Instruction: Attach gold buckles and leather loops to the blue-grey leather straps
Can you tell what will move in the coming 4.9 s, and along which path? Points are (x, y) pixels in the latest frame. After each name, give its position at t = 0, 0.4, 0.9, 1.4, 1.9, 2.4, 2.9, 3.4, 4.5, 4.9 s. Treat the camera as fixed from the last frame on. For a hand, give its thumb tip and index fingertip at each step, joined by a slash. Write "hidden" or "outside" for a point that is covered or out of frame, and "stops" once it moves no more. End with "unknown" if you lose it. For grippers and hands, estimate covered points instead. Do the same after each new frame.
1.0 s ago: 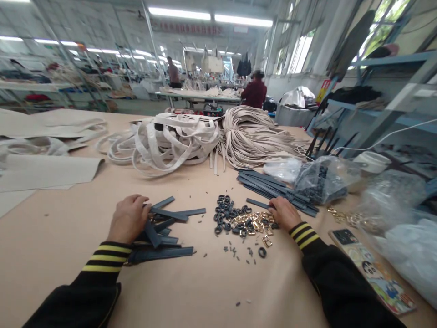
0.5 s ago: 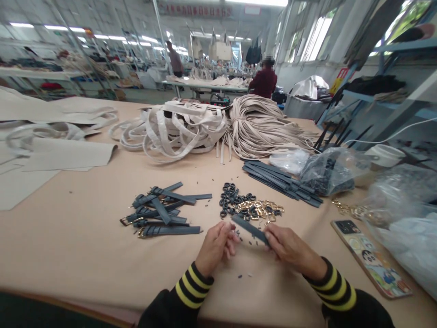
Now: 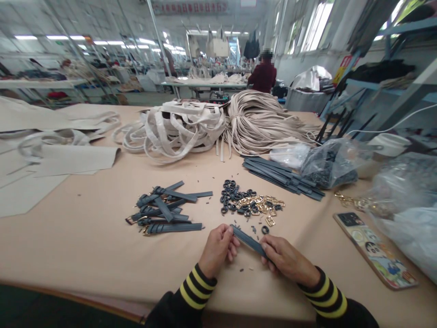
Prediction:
blue-grey leather strap: (256, 246) (256, 248) (260, 257) (249, 247) (247, 244) (247, 244) (252, 234) (255, 239) (255, 243) (256, 245)
dark leather loop: hidden hidden hidden hidden hidden hidden (224, 210) (233, 225) (241, 235) (245, 242)
left hand: (235, 227)/(235, 236) (237, 228)/(236, 234) (237, 229)/(235, 231) (241, 234)/(236, 230) (242, 246)/(247, 241) (243, 245)/(246, 245) (223, 221)/(230, 215) (233, 224)/(230, 228) (246, 239)/(246, 235) (247, 246)/(249, 237)
right hand: (260, 243)/(262, 256) (258, 247)/(258, 257) (258, 252)/(255, 262) (246, 243)/(248, 248) (244, 243)/(247, 246) (244, 240)/(246, 245) (251, 232)/(251, 238) (248, 236)/(251, 243) (255, 241)/(256, 253) (258, 245)/(262, 257)

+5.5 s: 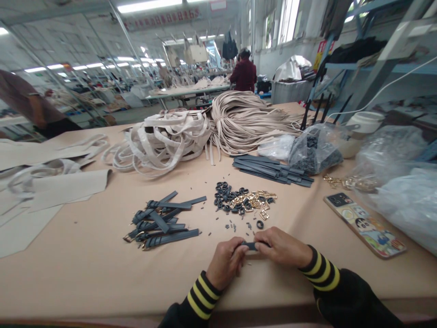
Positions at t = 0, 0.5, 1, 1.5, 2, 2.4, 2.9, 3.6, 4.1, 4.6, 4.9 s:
blue-grey leather strap: (251, 246) (248, 242) (258, 243) (283, 209) (279, 218) (270, 223) (264, 228) (258, 238) (253, 238) (251, 239) (249, 240)
dark leather loop: (246, 245) (245, 242) (266, 243) hidden hidden hidden hidden hidden hidden hidden hidden
gold buckle: hidden hidden hidden (264, 209) (263, 217) (260, 229) (254, 228) (248, 229) (256, 241) stops
left hand: (247, 246)/(248, 256) (243, 239)/(242, 242) (242, 233)/(240, 241) (267, 215)/(264, 213) (268, 220)/(268, 222) (261, 227)/(265, 231) (256, 229)/(254, 230) (246, 226)/(245, 227) (256, 235)/(251, 237) (255, 243)/(256, 243) (248, 236)/(252, 240)
right hand: (257, 245)/(263, 254) (248, 242)/(250, 248) (258, 248)/(260, 254) (280, 211)/(281, 217) (271, 221)/(269, 220) (262, 228)/(263, 231) (257, 234)/(259, 240) (259, 238)/(257, 240) (256, 241)/(258, 240) (257, 243)/(256, 245) (257, 243)/(257, 246)

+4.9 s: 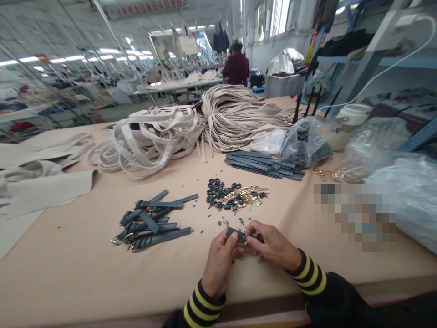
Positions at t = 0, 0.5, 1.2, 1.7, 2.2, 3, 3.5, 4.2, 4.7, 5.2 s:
blue-grey leather strap: (240, 236) (240, 237) (237, 238) (240, 241) (247, 265) (250, 249) (251, 244) (256, 237) (251, 237) (253, 229)
dark leather loop: (250, 226) (250, 226) (250, 226) (250, 226) (250, 226) (250, 226) (250, 224) (247, 202) hidden hidden
gold buckle: (245, 236) (246, 239) (244, 242) (244, 241) (238, 255) (234, 246) (232, 245) (231, 241) stops
left hand: (238, 233)/(243, 237) (239, 236)/(242, 240) (241, 237)/(239, 238) (235, 245)/(244, 239) (242, 262)/(239, 261) (244, 246)/(241, 251) (243, 242)/(239, 251) (241, 238)/(240, 246) (240, 237)/(237, 245) (237, 236)/(236, 244)
right hand: (248, 239)/(248, 241) (250, 240)/(249, 242) (247, 244)/(248, 247) (247, 242)/(250, 244) (247, 258)/(246, 258) (250, 253)/(253, 258) (249, 225)/(257, 226) (249, 204)/(250, 203) (241, 200)/(240, 203) (249, 239)/(251, 241)

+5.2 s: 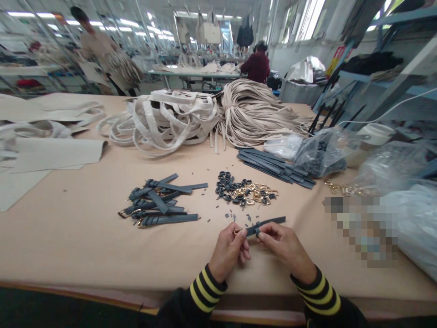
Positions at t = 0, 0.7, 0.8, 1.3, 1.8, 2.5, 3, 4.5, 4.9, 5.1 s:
blue-grey leather strap: (263, 226) (260, 223) (260, 223) (260, 229) (261, 229) (258, 228) (258, 226) (260, 238) (256, 243) (257, 243)
dark leather loop: (257, 230) (255, 230) (255, 230) (255, 233) (252, 235) (249, 236) (248, 232) (252, 237) (251, 241) (252, 241)
left hand: (247, 230)/(244, 237) (248, 232)/(244, 238) (249, 232)/(244, 239) (250, 235)/(245, 243) (247, 236)/(245, 242) (248, 234)/(244, 242) (245, 231)/(242, 238) (248, 233)/(245, 244) (250, 236)/(247, 245) (251, 238)/(248, 245)
right hand: (259, 235)/(259, 238) (256, 234)/(258, 238) (256, 234)/(258, 237) (257, 237)/(258, 233) (257, 239)/(256, 236) (250, 239)/(253, 240) (249, 239)/(246, 233) (268, 240)/(266, 238) (259, 246)/(262, 260) (259, 244)/(265, 257)

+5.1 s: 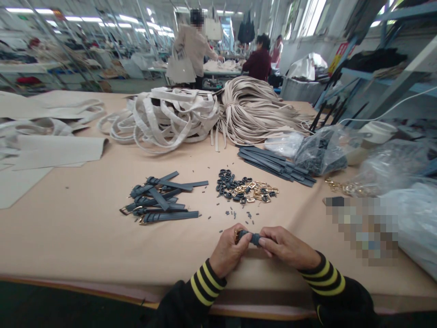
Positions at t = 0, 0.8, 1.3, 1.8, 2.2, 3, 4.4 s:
blue-grey leather strap: (257, 240) (254, 237) (205, 211) (167, 191) stops
gold buckle: (238, 236) (242, 235) (192, 211) (143, 186) stops
bunch of blue-grey straps: (276, 165) (276, 165) (275, 162) (275, 169) (279, 176) (282, 179) (282, 179)
blue-grey leather strap: hidden hidden hidden hidden hidden (258, 230) (248, 224)
right hand: (259, 241)/(265, 253) (250, 239)/(257, 248) (262, 162)/(265, 157) (255, 168)/(259, 157) (268, 174)/(266, 171) (264, 232)/(261, 239) (247, 224)/(247, 225)

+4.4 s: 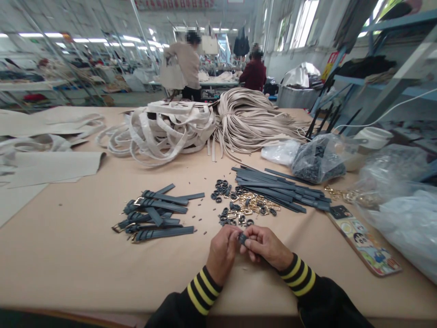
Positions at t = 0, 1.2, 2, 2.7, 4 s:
blue-grey leather strap: (246, 241) (270, 229) (258, 233) (256, 239) (262, 226)
dark leather loop: hidden (243, 222) (248, 226) (250, 236) hidden
left hand: (234, 232)/(240, 234) (245, 230)/(249, 230) (249, 227)/(248, 229) (248, 241)/(251, 234) (244, 209)/(248, 212)
right hand: (244, 241)/(244, 241) (264, 225)/(267, 236) (257, 234)/(260, 243) (257, 240)/(264, 251) (262, 225)/(263, 232)

